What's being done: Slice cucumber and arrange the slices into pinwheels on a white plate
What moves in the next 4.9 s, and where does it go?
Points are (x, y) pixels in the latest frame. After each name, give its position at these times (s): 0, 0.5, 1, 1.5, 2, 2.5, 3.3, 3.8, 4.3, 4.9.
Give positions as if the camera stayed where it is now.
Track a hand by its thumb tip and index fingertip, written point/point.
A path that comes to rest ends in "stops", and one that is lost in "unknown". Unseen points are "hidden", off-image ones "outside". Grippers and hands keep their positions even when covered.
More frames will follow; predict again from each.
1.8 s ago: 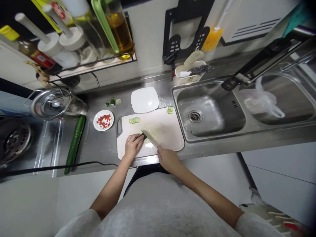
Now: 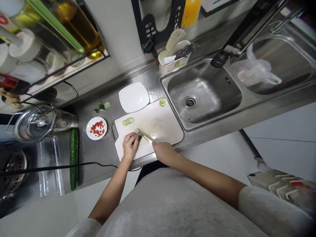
kitchen knife with black handle: (148, 138) (148, 138) (148, 138) (148, 138) (158, 139) (165, 137) (165, 135) (167, 134) (163, 131) (151, 136)
short cut cucumber piece: (137, 139) (137, 138) (137, 138) (137, 138) (133, 143) (133, 149) (122, 153) (122, 153) (122, 153) (128, 145)
thin cucumber slice: hidden hidden hidden hidden hidden (150, 137) (132, 120) stops
left hand: (137, 137)/(139, 135) (138, 137)/(139, 135) (137, 137)/(139, 135) (137, 137)/(139, 135) (134, 137)/(133, 133) (148, 138)/(146, 136) (130, 123)/(130, 121) (129, 121)/(131, 120) (111, 128)/(112, 126) (138, 140)/(139, 135)
right hand: (159, 149)/(155, 147) (156, 147)/(153, 146) (156, 147)/(154, 146) (158, 147)/(154, 145) (166, 141)/(163, 137) (173, 139)/(169, 132) (179, 138)/(173, 131) (180, 138)/(175, 131) (175, 136)/(171, 131) (158, 143)/(159, 141)

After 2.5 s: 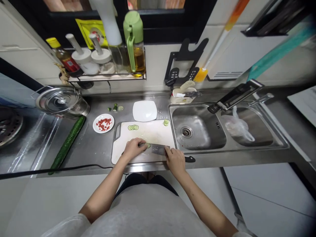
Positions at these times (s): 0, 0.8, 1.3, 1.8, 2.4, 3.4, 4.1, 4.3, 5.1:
kitchen knife with black handle: (161, 150) (161, 148) (163, 148) (160, 145) (150, 145) (146, 147) stops
short cut cucumber piece: (138, 146) (130, 146) (130, 146) (130, 146) (135, 142) (138, 141) stops
thin cucumber slice: (148, 145) (137, 127) stops
left hand: (148, 145)/(146, 143) (135, 128)/(136, 127) (134, 126)/(136, 127) (118, 126)/(119, 126) (138, 145)/(140, 141) stops
right hand: (168, 154)/(166, 147) (172, 155)/(169, 147) (173, 155)/(170, 148) (169, 152)/(167, 147) (154, 152)/(155, 152) (153, 160)/(150, 158) (152, 159)/(149, 156) stops

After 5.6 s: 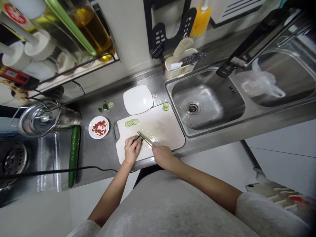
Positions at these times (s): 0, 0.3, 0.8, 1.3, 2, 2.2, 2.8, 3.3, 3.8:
kitchen knife with black handle: (149, 141) (148, 141) (148, 141) (150, 141) (161, 135) (164, 135) (166, 135) (169, 136) (166, 132)
short cut cucumber piece: (137, 140) (137, 140) (137, 141) (137, 142) (131, 141) (132, 148) stops
thin cucumber slice: hidden hidden hidden hidden (148, 131) (147, 134) (137, 125) (136, 121) (136, 121)
left hand: (140, 141)/(141, 138) (140, 141)/(141, 138) (140, 142)/(141, 138) (140, 143)/(142, 138) (140, 134)/(139, 128) (148, 136)/(146, 131) (136, 125)/(136, 122) (135, 120)/(136, 121) (132, 126)/(134, 125)
right hand: (158, 153)/(154, 149) (157, 152)/(153, 149) (157, 151)/(154, 149) (156, 148)/(156, 146) (170, 140)/(167, 130) (172, 141)/(167, 131) (178, 141)/(173, 133) (180, 141)/(177, 134) (177, 138)/(174, 132)

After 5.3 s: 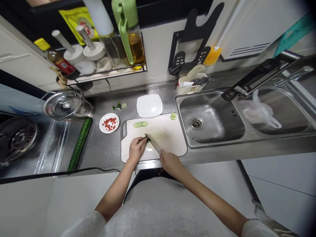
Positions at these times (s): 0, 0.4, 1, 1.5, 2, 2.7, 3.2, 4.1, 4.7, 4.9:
kitchen knife with black handle: (157, 145) (156, 146) (155, 145) (155, 146) (154, 146) (154, 146) (156, 146) (167, 138) (171, 140) (171, 140)
short cut cucumber piece: (143, 140) (143, 140) (143, 140) (143, 141) (143, 141) (143, 141) (143, 141) (143, 139) (138, 146) (138, 146)
thin cucumber slice: hidden hidden hidden hidden hidden hidden hidden (151, 134) (147, 126) (147, 124)
left hand: (145, 142)/(147, 138) (145, 142)/(147, 138) (145, 142)/(147, 138) (145, 142)/(147, 138) (145, 142)/(147, 138) (145, 142)/(147, 138) (145, 142)/(147, 138) (151, 135)/(150, 130) (145, 126)/(145, 126) (143, 123)/(144, 124)
right hand: (161, 155)/(161, 155) (161, 155)/(161, 155) (161, 155)/(160, 156) (161, 155)/(160, 155) (161, 155)/(159, 155) (161, 156)/(158, 154) (160, 154)/(160, 154) (174, 145)/(172, 136) (181, 147)/(179, 139) (181, 147)/(179, 139)

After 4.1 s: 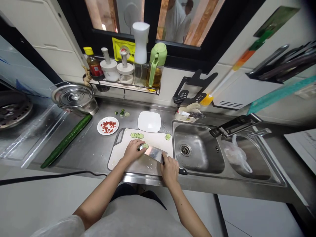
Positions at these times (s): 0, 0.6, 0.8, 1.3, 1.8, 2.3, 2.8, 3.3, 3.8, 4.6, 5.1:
kitchen knife with black handle: (159, 155) (161, 158) (161, 157) (162, 157) (157, 156) (150, 159) (145, 159) (144, 157) (143, 155) stops
short cut cucumber piece: (139, 148) (134, 153) (134, 153) (134, 153) (134, 153) (135, 154) (134, 150) stops
thin cucumber slice: (146, 146) (142, 138) stops
left hand: (145, 147)/(145, 142) (141, 137)/(141, 138) (140, 135)/(141, 135) (136, 131)/(136, 130) (127, 147)/(128, 145) (136, 156)/(139, 150) (134, 153)/(137, 149) stops
right hand: (163, 162)/(163, 153) (169, 166)/(169, 158) (169, 166)/(169, 158) (168, 164)/(168, 160) (159, 164)/(158, 165) (153, 167)/(153, 165) (150, 168)/(149, 166) (151, 170)/(148, 166) (149, 167)/(146, 165) stops

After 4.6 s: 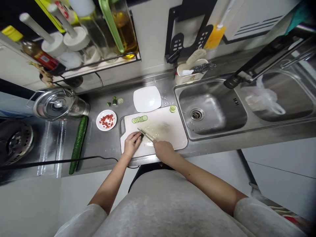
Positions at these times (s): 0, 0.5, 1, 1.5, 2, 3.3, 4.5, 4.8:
kitchen knife with black handle: (150, 137) (151, 137) (151, 137) (151, 137) (151, 137) (166, 138) (171, 137) (173, 135)
short cut cucumber piece: (138, 138) (138, 138) (139, 137) (139, 137) (139, 137) (134, 145) (137, 138) (137, 136)
thin cucumber slice: hidden hidden hidden hidden hidden (152, 131) (146, 118) (145, 118)
left hand: (140, 137)/(142, 133) (140, 138)/(142, 133) (140, 138)/(143, 133) (140, 137)/(143, 133) (140, 137)/(143, 132) (153, 131)/(151, 124) (144, 117)/(145, 117) (143, 134)/(138, 128)
right hand: (159, 147)/(156, 146) (159, 147)/(156, 146) (159, 147)/(156, 146) (158, 146)/(156, 146) (159, 146)/(156, 145) (172, 147)/(170, 138) (179, 145)/(177, 138) (178, 144)/(179, 137)

